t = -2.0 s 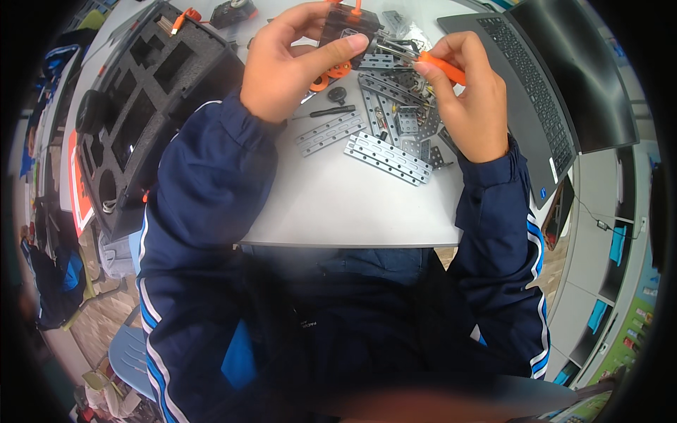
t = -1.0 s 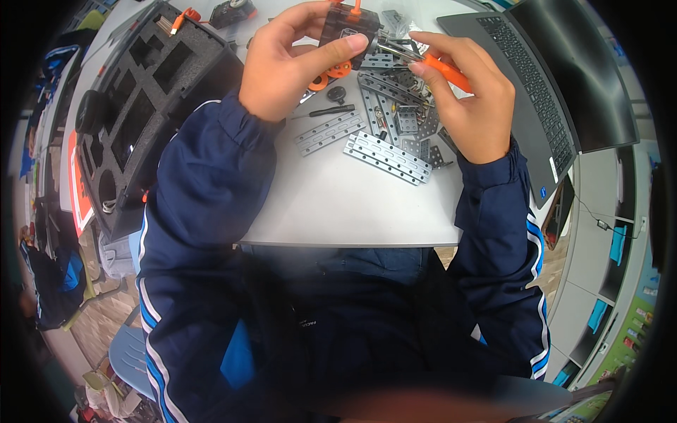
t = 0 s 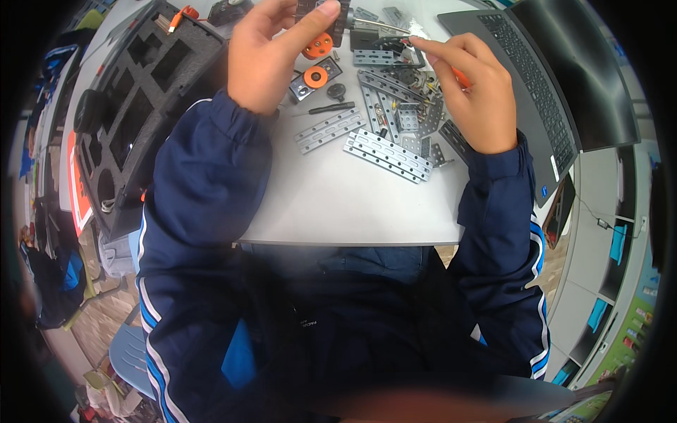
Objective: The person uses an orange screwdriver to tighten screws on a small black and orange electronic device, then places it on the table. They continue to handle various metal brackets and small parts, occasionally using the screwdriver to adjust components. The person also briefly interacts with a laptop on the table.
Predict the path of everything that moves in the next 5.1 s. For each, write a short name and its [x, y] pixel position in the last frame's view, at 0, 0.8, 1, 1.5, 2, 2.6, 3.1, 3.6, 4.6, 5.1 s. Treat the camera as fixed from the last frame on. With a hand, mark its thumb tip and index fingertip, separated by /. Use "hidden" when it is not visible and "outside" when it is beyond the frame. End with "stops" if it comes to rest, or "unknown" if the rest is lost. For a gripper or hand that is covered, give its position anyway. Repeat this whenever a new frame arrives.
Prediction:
orange-handled screwdriver: [457, 74] [451, 73] [449, 74] [448, 76] [461, 65] [435, 46] [444, 54] [443, 54] [425, 58] [420, 56]
black motor module with orange hub and coiled cable: [322, 18] [314, 17] [316, 17] [318, 19] [330, 20] [328, 18] [337, 24] stops
metal shaft with dark gear: [372, 23] [365, 17] [366, 18] [368, 21] [381, 30] [384, 6] hidden hidden [386, 44] [383, 48]
left hand: [321, 17]/[321, 1] [318, 12]/outside [319, 13]/outside [321, 14]/[319, 0] [331, 24]/[330, 4] outside [335, 25]/outside [336, 29]/outside [331, 26]/outside [338, 27]/outside
right hand: [436, 58]/[415, 37] [436, 61]/[422, 43] [434, 63]/[419, 48] [433, 65]/[416, 48] [437, 45]/[442, 38] [432, 55]/[442, 30] [430, 58]/[456, 31] [427, 58]/[452, 31] [418, 65]/[427, 32] [425, 61]/[420, 31]

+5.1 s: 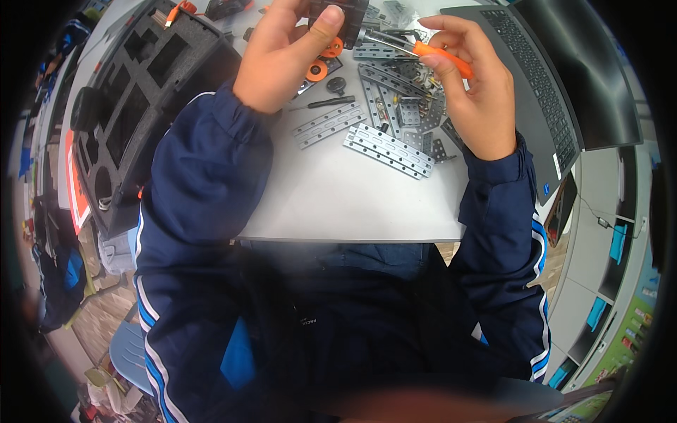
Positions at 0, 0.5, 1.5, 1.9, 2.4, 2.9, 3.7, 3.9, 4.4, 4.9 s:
orange-handled screwdriver: [422, 50] [419, 51] [418, 82] [420, 80] [417, 77] [416, 69] [428, 91] [422, 100] [415, 103] [420, 109]
black motor module with orange hub and coiled cable: [337, 18] [331, 22] [356, 42] [357, 43] [359, 48] [360, 48] [354, 44] [355, 44] [364, 56] [375, 69]
metal shaft with dark gear: [384, 41] [384, 44] [390, 62] [391, 63] [391, 65] [392, 66] [389, 61] [389, 63] [402, 81] hidden
left hand: [338, 20]/outside [361, 58]/outside [380, 78]/[363, 25] [382, 79]/[364, 26] [381, 80]/[366, 27] [385, 82]/[369, 26] [379, 84]/[357, 24] [381, 80]/[362, 17] [378, 84]/[379, 26] [402, 92]/[380, 28]
right hand: [428, 55]/[422, 25] [419, 59]/[416, 33] [402, 67]/[395, 50] [403, 70]/[397, 50] [405, 77]/[399, 61] [401, 72]/[397, 56] [399, 72]/[396, 54] [396, 72]/[392, 58] [392, 89]/[391, 73] [400, 92]/[403, 77]

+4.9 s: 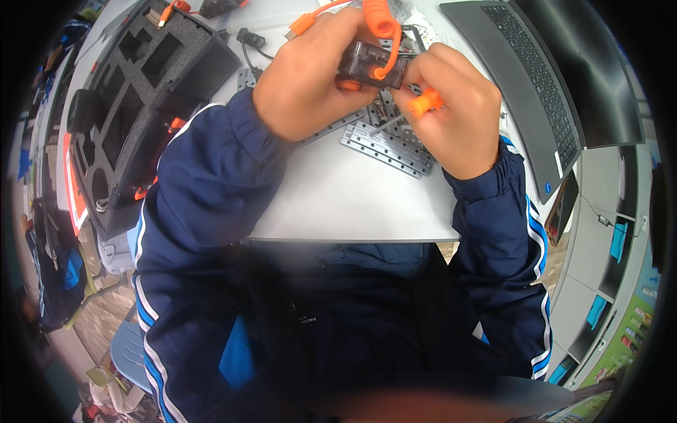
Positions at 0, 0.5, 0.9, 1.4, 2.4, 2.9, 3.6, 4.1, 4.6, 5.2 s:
orange-handled screwdriver: [419, 106] [409, 102] [410, 98] [419, 97] [426, 84] [433, 88] [433, 77] [449, 67] [468, 66] [446, 72]
black motor module with orange hub and coiled cable: [372, 65] [364, 59] [364, 57] [347, 41] [303, 16] hidden hidden hidden [319, 32] [319, 32]
metal shaft with dark gear: hidden hidden hidden [387, 59] [392, 51] [386, 60] [388, 59] [396, 51] [388, 36] [389, 35]
left hand: [400, 89]/[378, 23] [363, 82]/[374, 25] [365, 79]/[372, 24] [376, 77]/outside [321, 25]/[285, 10] [384, 81]/[399, 39] [377, 77]/[393, 48] [378, 70]/[392, 31] [358, 43]/[357, 3] [356, 38]/outside
right hand: [399, 89]/[401, 74] [395, 82]/[405, 79] [394, 80]/[399, 69] [399, 72]/[398, 54] [402, 63]/[407, 48] [398, 70]/[402, 53] [402, 65]/[409, 51] [413, 60]/[422, 49] [431, 51]/[439, 42] [417, 65]/[429, 56]

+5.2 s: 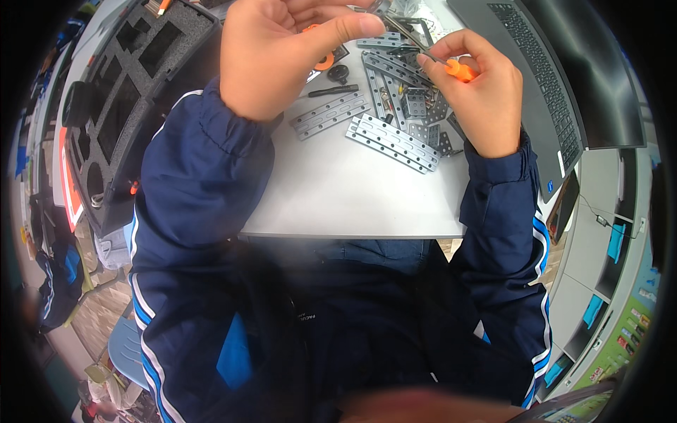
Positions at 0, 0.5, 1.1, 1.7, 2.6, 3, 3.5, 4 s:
orange-handled screwdriver: [454, 68] [459, 68] [462, 69] [460, 71] [483, 32] [433, 34] [399, 39] [399, 39]
metal shaft with dark gear: [399, 27] [398, 29] [330, 10] [351, 4] hidden hidden hidden hidden
left hand: [365, 29]/outside [362, 26]/outside [343, 9]/outside [314, 2]/[359, 0] outside outside outside outside
right hand: [424, 59]/[437, 51] [426, 53]/[436, 47] [425, 51]/[438, 47] [424, 51]/[435, 46] [481, 38]/[478, 23] [456, 40]/[449, 28] [441, 36]/[436, 17] [366, 89]/[360, 85]

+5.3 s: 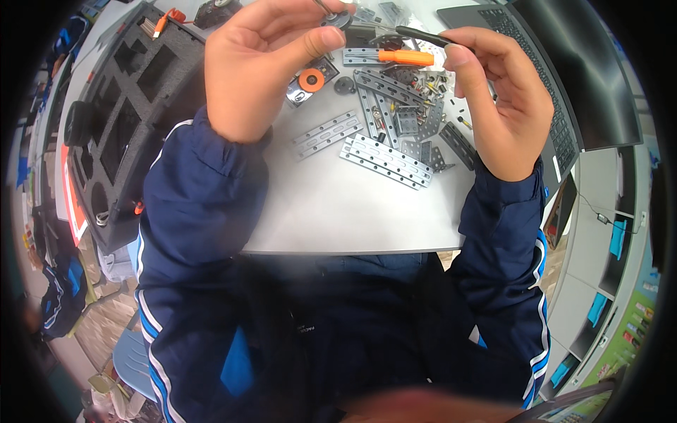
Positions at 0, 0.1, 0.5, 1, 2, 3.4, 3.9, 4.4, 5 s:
metal shaft with dark gear: [329, 11] [328, 10] [330, 12] [334, 14] [350, 16] [359, 20] [384, 19] [389, 67] [385, 87]
thin black screwdriver: [424, 36] [418, 39] [413, 37] [417, 44] [414, 44] [392, 65] [408, 70] [426, 95] [406, 98]
left hand: [329, 39]/[321, 13] [328, 41]/[321, 13] [330, 43]/[321, 15] [335, 45]/[336, 20] [340, 44]/[340, 15] [354, 47]/[354, 35] [369, 58]/[376, 37] [377, 71]/[396, 50] [386, 81]/[375, 71]
right hand: [453, 56]/[450, 36] [447, 56]/[444, 37] [441, 53]/[438, 37] [447, 46]/[431, 42] [446, 57]/[443, 43] [393, 79]/[402, 65] [421, 72]/[407, 82] [424, 66]/[415, 99] [401, 100]/[394, 118]

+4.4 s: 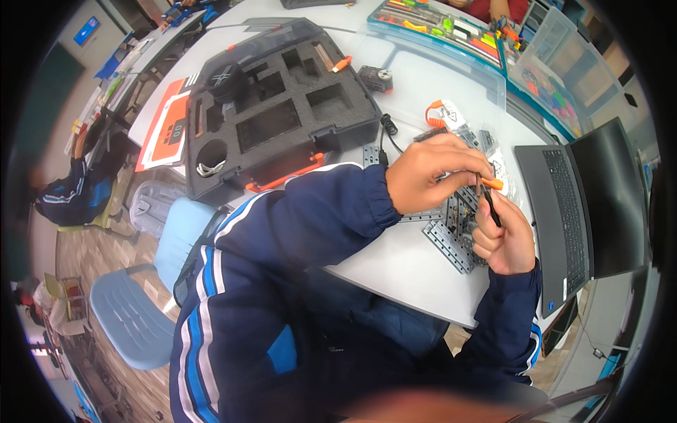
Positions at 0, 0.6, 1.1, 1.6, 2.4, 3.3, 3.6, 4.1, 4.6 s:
metal shaft with dark gear: [478, 184] [468, 195] [480, 169] [465, 142] [465, 147] [473, 147] [473, 149] [476, 153] [479, 156]
thin black screwdriver: [492, 208] [477, 207] [483, 198] [477, 187] [475, 191] [485, 196] [482, 196] [472, 200] [481, 198]
left hand: [470, 183]/[486, 175] [470, 191]/[466, 182] [474, 182]/[461, 182] [467, 159]/[453, 175] [468, 159]/[456, 182] [469, 160]/[458, 179] [468, 164]/[457, 179] [471, 170]/[459, 183] [476, 174]/[465, 179]
right hand: [496, 189]/[484, 209] [473, 207]/[463, 219] [489, 207]/[483, 197] [481, 196]/[481, 181] [481, 195]/[479, 191] stops

